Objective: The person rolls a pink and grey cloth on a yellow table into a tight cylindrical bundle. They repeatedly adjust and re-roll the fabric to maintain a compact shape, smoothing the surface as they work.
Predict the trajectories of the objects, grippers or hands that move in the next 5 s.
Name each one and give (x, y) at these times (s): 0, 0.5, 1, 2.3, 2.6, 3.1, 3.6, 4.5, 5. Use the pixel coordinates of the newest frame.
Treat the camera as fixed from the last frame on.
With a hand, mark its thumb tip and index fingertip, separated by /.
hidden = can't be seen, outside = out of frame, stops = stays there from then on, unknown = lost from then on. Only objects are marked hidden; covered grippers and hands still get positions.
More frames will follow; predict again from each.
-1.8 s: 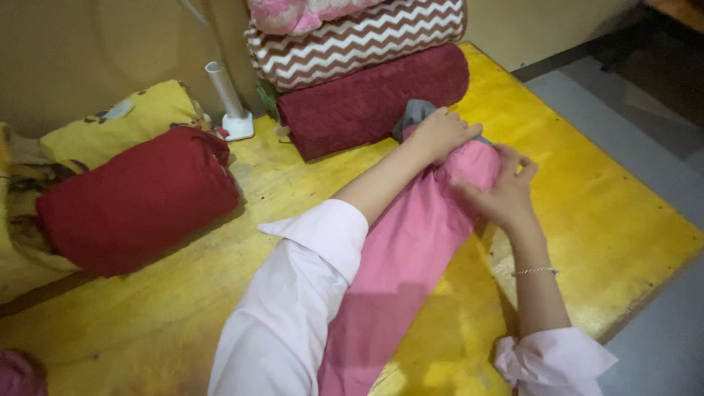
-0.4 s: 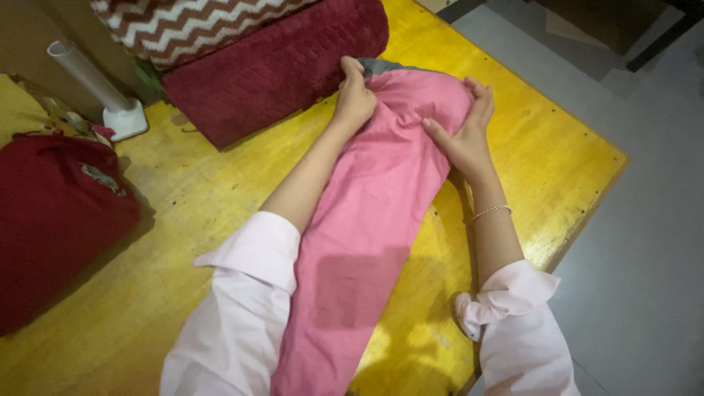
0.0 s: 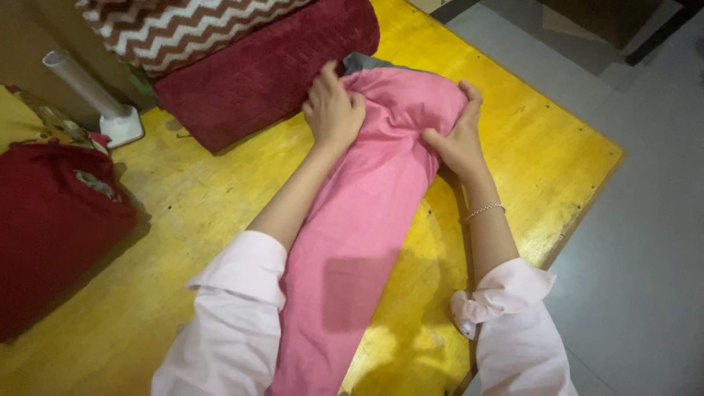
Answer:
pink and grey cloth: (368, 192) (368, 191) (360, 202) (334, 262) (295, 223) (346, 225) (406, 192) (410, 205) (402, 232)
left hand: (352, 99)/(332, 70) (359, 116)/(337, 45) (365, 126)/(364, 77) (299, 350)/(267, 266) (222, 295)/(237, 280) (304, 330)/(305, 319) (404, 242)/(404, 190) (424, 144)/(410, 102) (362, 261)/(353, 235)
right hand: (426, 130)/(465, 81) (450, 107)/(458, 88) (420, 128)/(412, 123) (401, 174)/(403, 125) (429, 149)/(430, 135) (463, 159)/(450, 155) (439, 160)/(469, 122) (470, 105)/(484, 75) (439, 123)/(463, 70)

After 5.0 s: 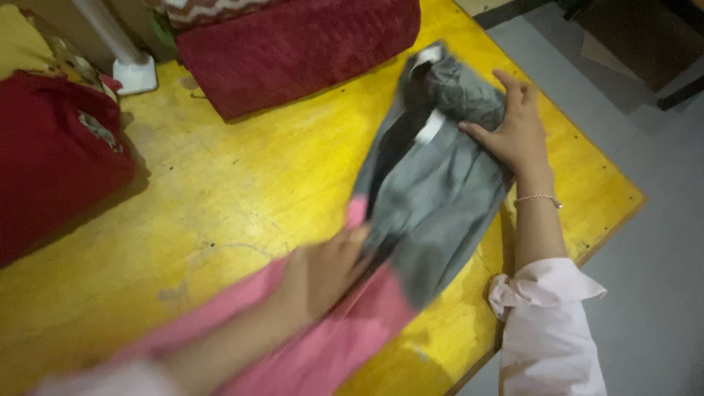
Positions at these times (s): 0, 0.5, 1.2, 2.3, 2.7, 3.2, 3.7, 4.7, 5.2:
pink and grey cloth: (407, 236) (369, 251) (380, 242) (382, 248) (374, 248) (377, 244) (368, 244) (375, 241) (372, 237)
left hand: (361, 260)/(356, 232) (248, 326)/(250, 286) (405, 109)/(383, 62) (425, 127)/(448, 99) (415, 132)/(432, 88) (403, 128)/(419, 103) (398, 128)/(426, 96) (399, 134)/(431, 92) (410, 130)/(428, 91)
right hand: (465, 129)/(500, 77) (422, 132)/(460, 86) (426, 142)/(426, 136) (448, 150)/(450, 137) (430, 136)/(436, 123) (425, 163)/(434, 136) (423, 144)/(436, 120) (442, 147)/(430, 102) (433, 155)/(448, 120)

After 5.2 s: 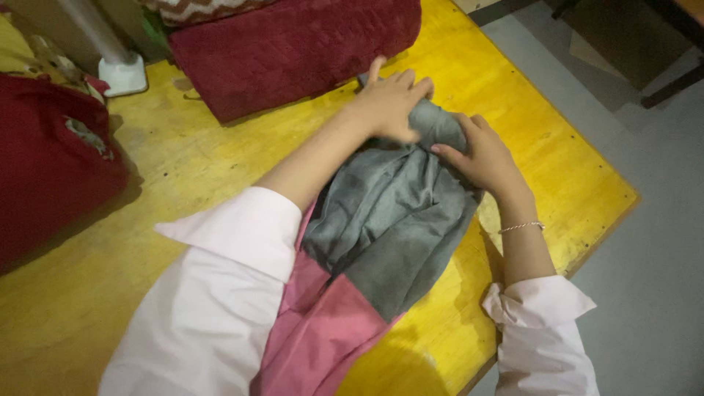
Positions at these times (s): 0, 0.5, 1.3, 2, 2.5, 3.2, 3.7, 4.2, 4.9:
pink and grey cloth: (374, 236) (376, 230) (371, 228) (360, 228) (353, 221) (356, 229) (352, 230) (336, 263) (331, 277)
left hand: (411, 128)/(428, 88) (399, 125)/(430, 92) (388, 131)/(407, 91) (381, 134)/(405, 87) (375, 102)/(391, 85) (372, 121)/(406, 94) (378, 117)/(408, 85) (406, 212)/(403, 177) (388, 203)/(399, 146)
right hand: (435, 152)/(449, 117) (437, 143)/(435, 111) (434, 156)/(432, 106) (417, 164)/(431, 119) (417, 155)/(438, 113) (430, 154)/(427, 117) (418, 163)/(438, 122) (415, 165)/(432, 124) (412, 187)/(431, 153)

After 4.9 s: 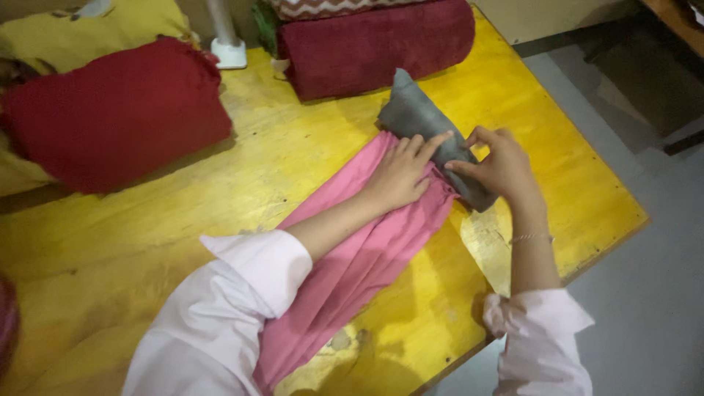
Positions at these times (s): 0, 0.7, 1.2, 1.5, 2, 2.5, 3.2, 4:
pink and grey cloth: (368, 236) (353, 257) (340, 274) (325, 256) (308, 269) (315, 265) (343, 243) (395, 196)
left hand: (426, 181)/(446, 131) (393, 217)/(398, 191) (373, 240)/(376, 205) (256, 312)/(270, 272) outside/(164, 338) outside outside/(248, 355) (351, 230)/(361, 208)
right hand: (449, 169)/(468, 145) (441, 169)/(453, 156) (435, 178)/(457, 153) (443, 165)/(477, 142) (461, 159)/(491, 144) (498, 152)/(508, 141) (477, 161)/(500, 139) (446, 156)/(468, 129)

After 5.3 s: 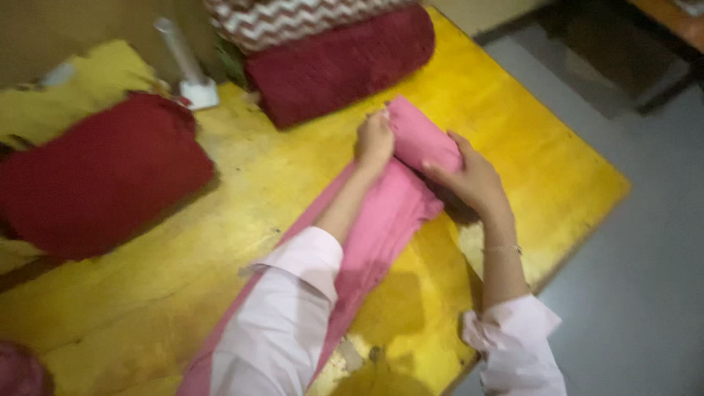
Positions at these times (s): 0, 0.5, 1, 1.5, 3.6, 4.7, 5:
pink and grey cloth: (391, 204) (389, 206) (385, 230) (382, 229) (356, 233) (388, 178) (401, 171)
left hand: (386, 114)/(387, 121) (394, 141)/(385, 114) (393, 205)/(396, 175) (378, 239)/(384, 211) outside (455, 209)/(454, 159) (432, 191)/(445, 158)
right hand: (424, 168)/(449, 131) (425, 168)/(448, 129) (426, 168)/(450, 133) (415, 175)/(444, 136) (472, 134)/(498, 111) (485, 130)/(503, 103) (485, 129)/(514, 102)

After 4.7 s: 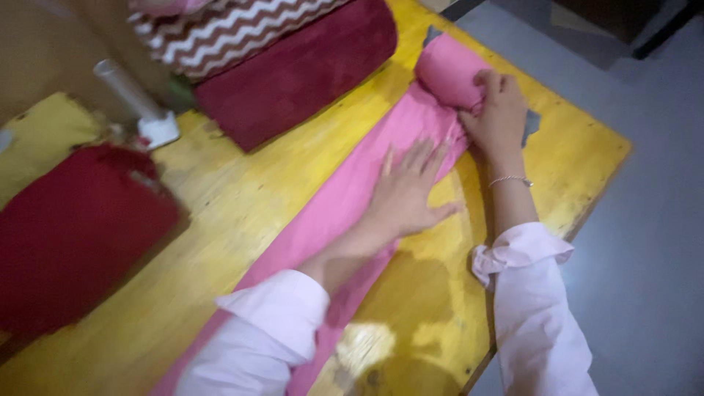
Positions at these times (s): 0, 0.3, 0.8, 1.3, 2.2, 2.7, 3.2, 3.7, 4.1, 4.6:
pink and grey cloth: (368, 176) (380, 168) (375, 172) (393, 170) (421, 163) (419, 168) (406, 163) (407, 160) (402, 157) (401, 157)
left hand: (439, 204)/(431, 152) (415, 186)/(424, 149) (413, 183)/(420, 165) (430, 202)/(430, 194) (429, 71)/(393, 55) (392, 72)/(393, 76) (405, 76)/(395, 64) (408, 76)/(377, 52) (383, 61)/(389, 61) (384, 66)/(383, 73)
right hand: (463, 111)/(478, 80) (463, 109)/(490, 76) (455, 109)/(480, 71) (448, 110)/(480, 77) (458, 111)/(486, 76) (477, 95)/(502, 82) (463, 95)/(490, 74) (464, 91)/(480, 74) (478, 86)/(472, 82) (468, 94)/(480, 79)

